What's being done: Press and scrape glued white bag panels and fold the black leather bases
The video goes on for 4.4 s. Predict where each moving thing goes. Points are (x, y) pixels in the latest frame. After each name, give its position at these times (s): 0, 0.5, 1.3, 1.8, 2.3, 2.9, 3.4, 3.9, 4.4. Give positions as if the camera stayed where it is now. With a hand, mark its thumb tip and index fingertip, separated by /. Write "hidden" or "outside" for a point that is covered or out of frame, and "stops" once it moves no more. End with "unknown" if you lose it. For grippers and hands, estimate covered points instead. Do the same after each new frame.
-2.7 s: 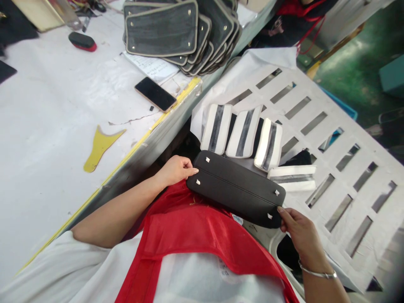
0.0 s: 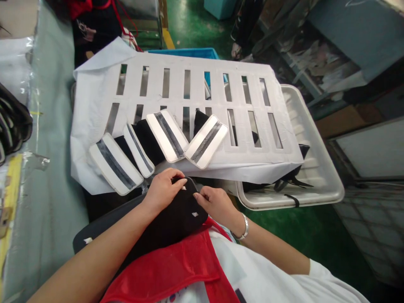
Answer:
black leather base with metal studs: (144, 226) (150, 225) (148, 232) (147, 233) (146, 232) (144, 228) (153, 223) (132, 233) (115, 242)
left hand: (185, 179)/(184, 178) (188, 178)/(185, 180) (188, 180)/(185, 180) (189, 181)/(186, 182) (189, 180)/(186, 180) (195, 189)/(188, 178) (189, 179)/(189, 181) (56, 262)/(65, 260) (69, 257)/(71, 263)
right hand: (196, 195)/(204, 203) (198, 198)/(206, 205) (204, 211)/(211, 226) (204, 210)/(212, 223) (202, 208)/(210, 220) (201, 208)/(207, 207) (191, 192)/(188, 184) (113, 226)/(112, 203) (73, 243)/(84, 225)

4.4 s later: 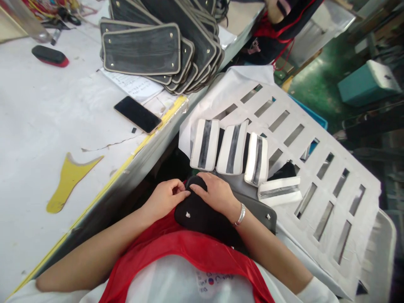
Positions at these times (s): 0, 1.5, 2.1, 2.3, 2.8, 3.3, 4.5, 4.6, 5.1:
left hand: (189, 192)/(183, 195) (181, 217)/(173, 227) (175, 218)/(169, 227) (178, 217)/(170, 227) (191, 185)/(191, 176) (197, 186)/(194, 178) (227, 196)/(220, 190) (216, 195)/(213, 185) (217, 189)/(205, 183)
right hand: (192, 185)/(195, 177) (189, 186)/(192, 175) (183, 186)/(188, 173) (188, 195)/(195, 171) (187, 212)/(197, 184) (224, 219)/(233, 193) (244, 203)/(248, 200) (256, 208)/(257, 202) (261, 206)/(262, 206)

